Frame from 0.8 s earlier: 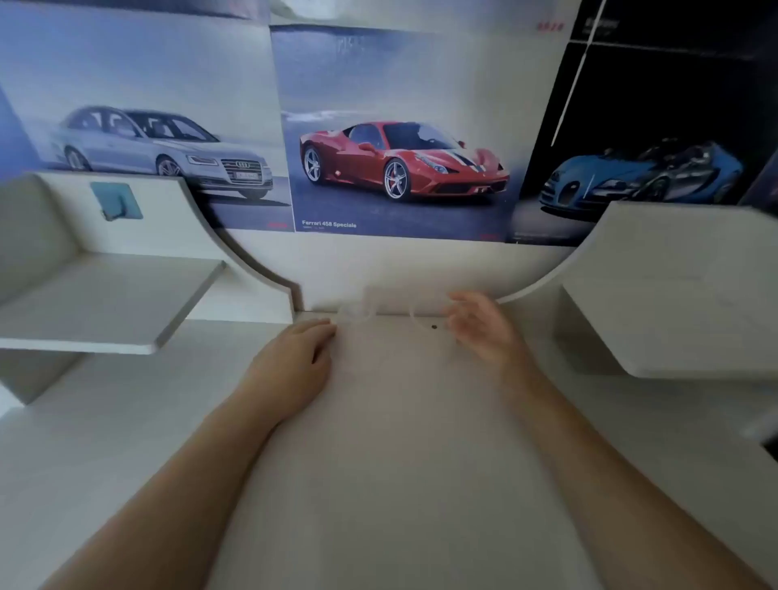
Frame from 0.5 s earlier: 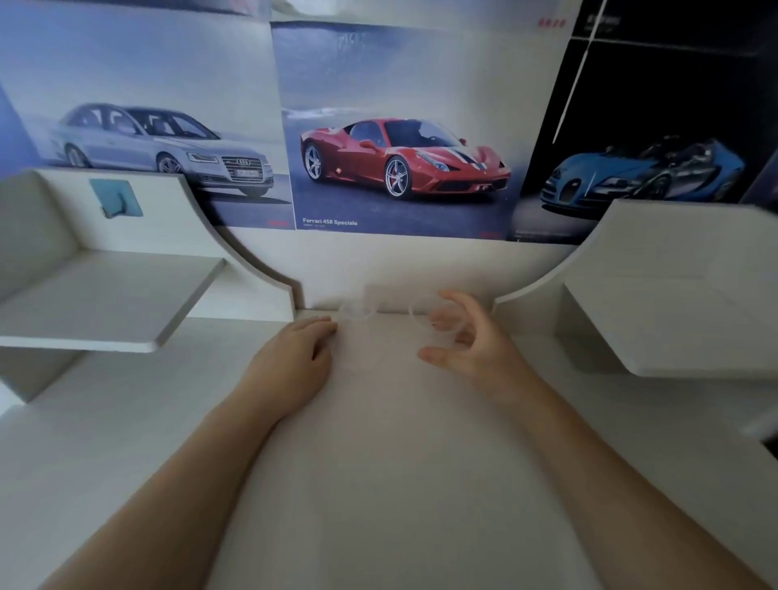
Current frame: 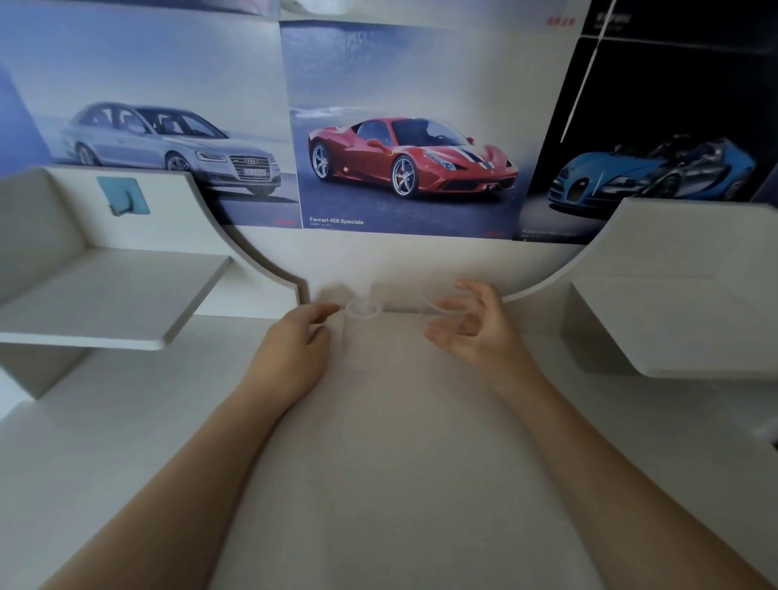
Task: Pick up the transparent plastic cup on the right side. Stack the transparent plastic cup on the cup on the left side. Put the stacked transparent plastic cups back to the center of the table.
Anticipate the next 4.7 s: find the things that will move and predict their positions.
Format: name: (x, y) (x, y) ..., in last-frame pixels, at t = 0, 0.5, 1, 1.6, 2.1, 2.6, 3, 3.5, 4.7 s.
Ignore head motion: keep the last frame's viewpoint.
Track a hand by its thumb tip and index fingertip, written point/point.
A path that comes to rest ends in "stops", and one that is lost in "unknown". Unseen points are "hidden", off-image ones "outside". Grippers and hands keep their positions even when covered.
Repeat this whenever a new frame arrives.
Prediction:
transparent plastic cup: (447, 317) (445, 285) (406, 293) (394, 276) (383, 276) (367, 275) (367, 289) (373, 311) (379, 325)
transparent plastic cup: (363, 333) (363, 333) (363, 333) (363, 333) (363, 333) (363, 333) (363, 333) (371, 333) (379, 329)
left hand: (318, 330)/(339, 307) (329, 294)/(342, 271) (393, 309)/(386, 243) (395, 311)/(367, 263) (385, 308)/(363, 265) (368, 309)/(350, 269) (366, 322)/(351, 280) (366, 349)/(357, 284) (346, 335)/(355, 307)
right hand: (429, 336)/(453, 290) (436, 302)/(448, 273) (407, 319)/(405, 277) (426, 297)/(422, 258) (417, 282)/(409, 253) (412, 289)/(383, 271) (399, 309)/(388, 286) (399, 314)/(392, 296) (402, 323)/(392, 311)

